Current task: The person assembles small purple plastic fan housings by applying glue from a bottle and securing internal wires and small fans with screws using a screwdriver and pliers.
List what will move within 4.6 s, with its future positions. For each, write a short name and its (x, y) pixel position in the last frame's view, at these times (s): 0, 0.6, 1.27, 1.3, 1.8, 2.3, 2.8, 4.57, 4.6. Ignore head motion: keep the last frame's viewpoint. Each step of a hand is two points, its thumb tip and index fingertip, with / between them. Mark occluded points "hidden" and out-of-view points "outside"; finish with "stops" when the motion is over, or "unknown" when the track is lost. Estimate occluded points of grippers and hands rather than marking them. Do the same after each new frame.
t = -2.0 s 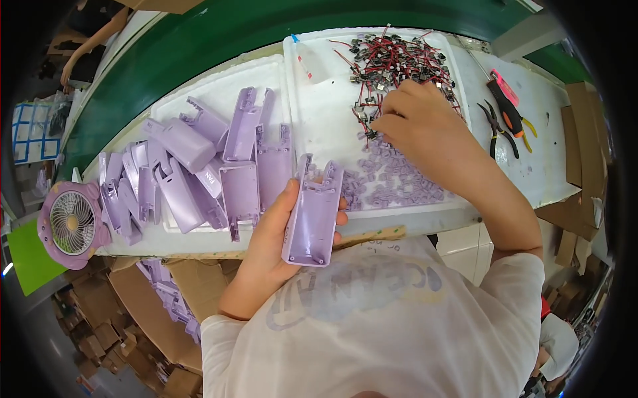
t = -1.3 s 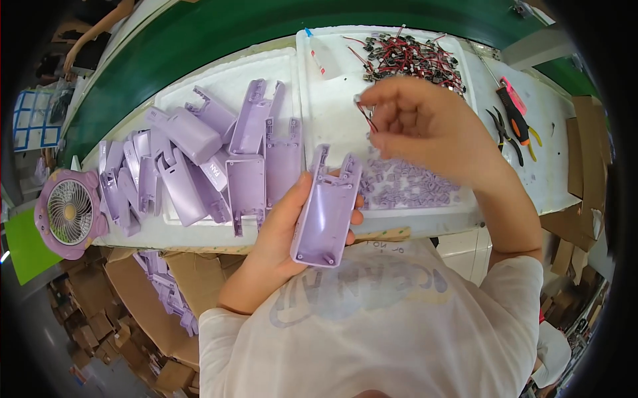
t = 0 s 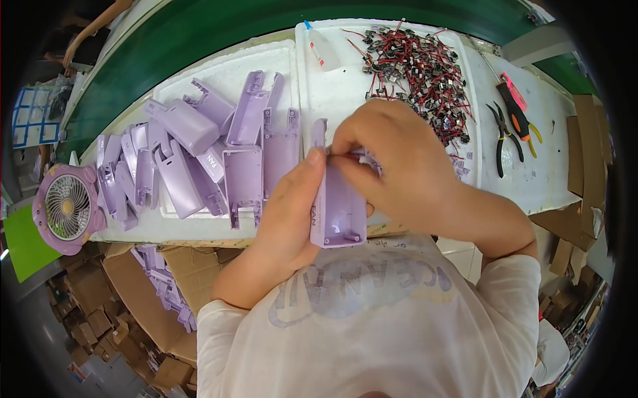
purple plastic fan housing: (339, 194) (347, 164) (514, 26) stops
purple plastic fan housing: (243, 179) (243, 179) (238, 182) (237, 184) (209, 218) (282, 214) (209, 187) (277, 203) (280, 210)
small component with red wires: (330, 152) (345, 134) hidden hidden hidden hidden hidden hidden hidden
left hand: (307, 145)/(353, 158) (308, 132)/(355, 140) (262, 181)/(216, 156) (260, 182)/(214, 157) (196, 222)/(157, 184) (299, 241)/(231, 163) (211, 234)/(253, 161) (310, 241)/(308, 158) (317, 246)/(307, 160)
right hand: (350, 160)/(348, 147) (374, 217)/(374, 207) (360, 64)/(362, 57) (355, 85)/(356, 79) (319, 243)/(293, 192) (334, 227)/(313, 211) (361, 154)/(359, 147) (353, 193)/(351, 179) (350, 195)/(350, 181)

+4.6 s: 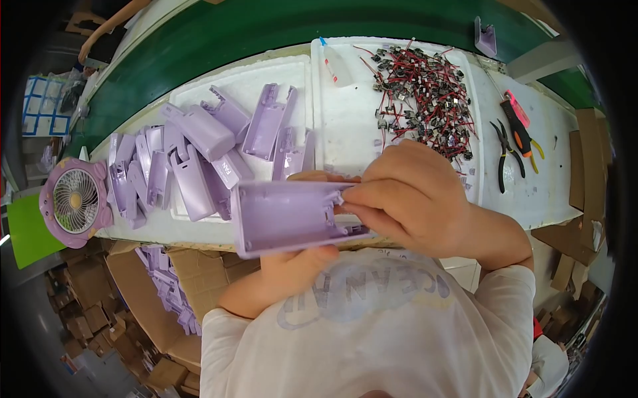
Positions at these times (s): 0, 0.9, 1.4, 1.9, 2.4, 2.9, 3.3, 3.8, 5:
purple plastic fan housing: (296, 216) (346, 188) (311, 174) (293, 176) (296, 179) (295, 179) (299, 175) (278, 200) (304, 204)
glue bottle with blue tip: (336, 65) (336, 65) (338, 70) (424, 79) (417, 166) (418, 165) (419, 166) (350, 51) (327, 64)
small purple plastic button: (337, 199) (374, 199) hidden hidden hidden hidden hidden hidden hidden
left hand: (328, 250)/(321, 172) (373, 233)/(364, 187) (304, 187)/(333, 172) (279, 198)/(320, 167) (294, 206)/(326, 180) (291, 211)/(318, 171) (296, 208)/(326, 175) (313, 230)/(266, 152) (321, 241)/(280, 157)
right hand: (360, 206)/(361, 193) (389, 203)/(390, 194) (343, 71)/(327, 65) (375, 92)/(369, 94) (354, 197)/(358, 182) (351, 194)/(359, 184) (357, 197)/(363, 184) (350, 52)/(342, 46) (357, 180)/(358, 170)

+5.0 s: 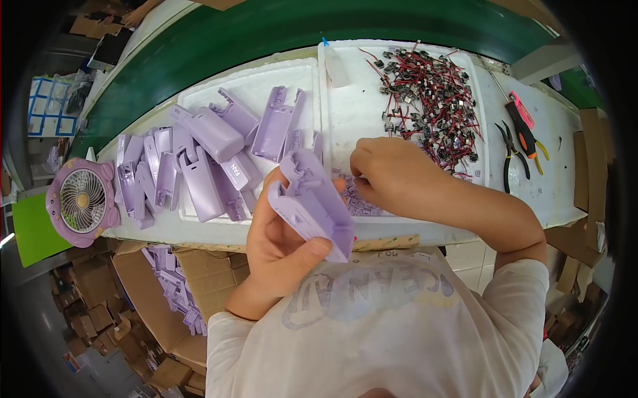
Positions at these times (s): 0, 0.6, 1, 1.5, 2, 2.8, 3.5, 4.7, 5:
purple plastic fan housing: (312, 206) (328, 206) (332, 214) (313, 216) (304, 216) (276, 216) (263, 198) (267, 195) (276, 198)
black and orange screwdriver: (517, 119) (517, 119) (519, 118) (466, 178) (447, 216) (405, 223) (398, 211) (419, 213) (431, 214)
left hand: (329, 242)/(288, 159) (323, 227)/(309, 157) (308, 183)/(338, 164) (296, 186)/(336, 172) (291, 196)/(330, 178) (293, 204)/(286, 196) (285, 181)/(276, 167) (288, 188)/(278, 165) (301, 196)/(286, 172)
right hand: (364, 182)/(365, 172) (399, 175)/(407, 167) (524, 139)/(531, 136) (488, 205)/(480, 168) (462, 240)/(458, 201) (415, 243)/(396, 205) (411, 228)/(397, 184) (423, 230)/(406, 187) (430, 234)/(411, 198)

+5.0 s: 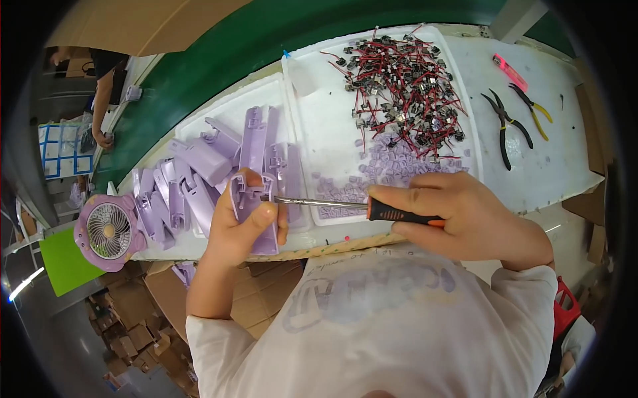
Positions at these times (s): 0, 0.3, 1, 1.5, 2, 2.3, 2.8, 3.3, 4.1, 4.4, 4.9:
purple plastic fan housing: (255, 212) (284, 229) (232, 231) (288, 220) (312, 222) (317, 219) (297, 216) (307, 229) (310, 225) (321, 218) (324, 226)
black and orange screwdriver: (385, 211) (427, 222) (531, 99) (506, 84) stops
small purple plastic button: hidden hidden hidden hidden hidden hidden hidden hidden (351, 172) (329, 205) (315, 209)
left hand: (274, 207)/(263, 187) (301, 229)/(296, 203) (189, 228)/(231, 196) (263, 234)/(295, 181) (312, 243)/(309, 190) (318, 233)/(315, 184) (302, 236)/(306, 185) (297, 249)/(317, 183) (287, 231)/(323, 178) (345, 253)/(316, 187) (359, 249)/(312, 196)
right hand: (408, 228)/(379, 194) (448, 243)/(423, 205) (527, 118)/(524, 93) (357, 179)/(354, 171) (331, 170)/(331, 168) (336, 173)/(331, 170) (332, 152)/(332, 144) (349, 192)/(341, 182) (374, 194)/(359, 178) (345, 208)/(339, 196) (327, 216)/(328, 206)

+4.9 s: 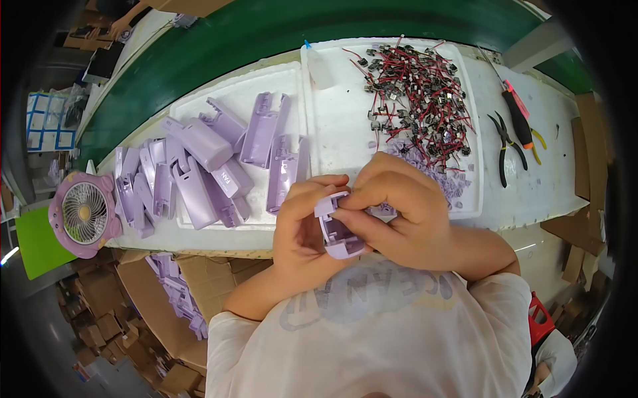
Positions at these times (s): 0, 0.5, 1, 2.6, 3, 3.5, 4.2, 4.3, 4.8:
purple plastic fan housing: (339, 226) (354, 228) (350, 201) (305, 172) (310, 195) (325, 196) (344, 212) (366, 239) (306, 176)
black bent-nose pliers: (505, 140) (505, 140) (505, 137) hidden hidden hidden (411, 121) stops
left hand: (370, 251)/(334, 193) (370, 238)/(340, 187) (360, 218)/(344, 163) (310, 168)/(303, 139) (302, 207)/(313, 159) (333, 222)/(321, 163) (372, 242)/(338, 185) (378, 261)/(366, 221) (298, 196)/(291, 150)
right hand: (345, 215)/(351, 204) (358, 205)/(357, 187) (493, 156)/(505, 140) (393, 157)/(393, 148) (391, 151)/(392, 151) (394, 146)/(394, 145) (355, 198)/(363, 186) (364, 181)/(375, 171) (384, 159)/(385, 151)

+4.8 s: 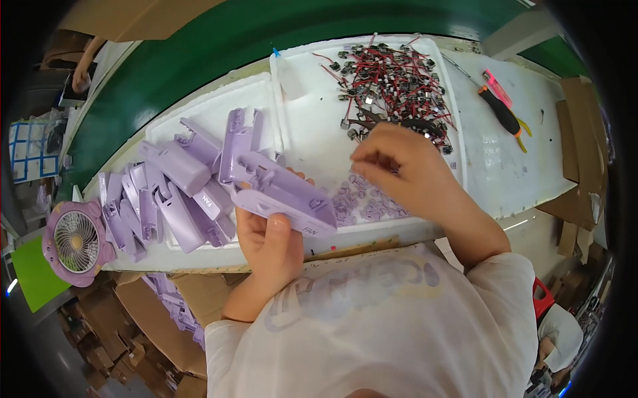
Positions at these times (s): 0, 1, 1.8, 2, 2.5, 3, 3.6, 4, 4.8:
purple plastic fan housing: (284, 195) (313, 229) (295, 226) (300, 226) (318, 232) (319, 233) (322, 232) (331, 206) (302, 214)
black bent-nose pliers: (384, 122) (384, 122) (384, 122) (384, 122) (384, 122) (384, 122) (384, 122) (384, 122) (396, 127)
small purple plastic button: hidden (341, 192) (334, 189) (335, 180) (313, 217) (312, 220) hidden hidden hidden
left hand: (277, 219)/(267, 168) (309, 228)/(310, 186) (269, 223)/(304, 177) (284, 237)/(302, 179) (343, 266)/(307, 207) (343, 269)/(309, 209) (339, 259)/(306, 205) (340, 233)/(315, 174) (274, 223)/(296, 172)
right hand: (363, 167)/(363, 159) (352, 196)/(357, 195) (350, 193)/(342, 186) (350, 189)/(345, 181) (327, 224)/(328, 216) (325, 228)/(329, 218) (332, 219)/(327, 204) (333, 187)/(327, 169) (404, 156)/(409, 140)

